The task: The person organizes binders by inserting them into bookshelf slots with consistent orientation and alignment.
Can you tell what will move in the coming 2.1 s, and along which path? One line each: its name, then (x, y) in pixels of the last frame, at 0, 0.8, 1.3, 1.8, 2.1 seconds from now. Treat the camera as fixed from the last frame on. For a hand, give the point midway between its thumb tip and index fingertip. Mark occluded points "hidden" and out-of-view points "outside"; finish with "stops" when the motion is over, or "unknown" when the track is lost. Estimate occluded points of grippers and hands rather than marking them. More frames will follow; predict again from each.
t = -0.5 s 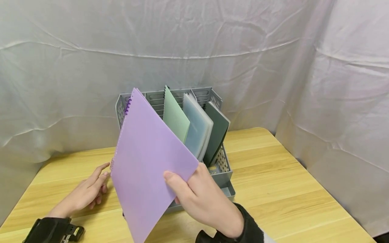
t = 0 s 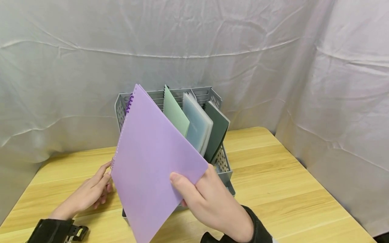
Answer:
purple spiral binder: (153, 164) (166, 164) (175, 162) (182, 159) (186, 157)
left hand: (116, 167) (123, 164) (128, 165) stops
right hand: (172, 178) (184, 181) (193, 177) (200, 172) (204, 170)

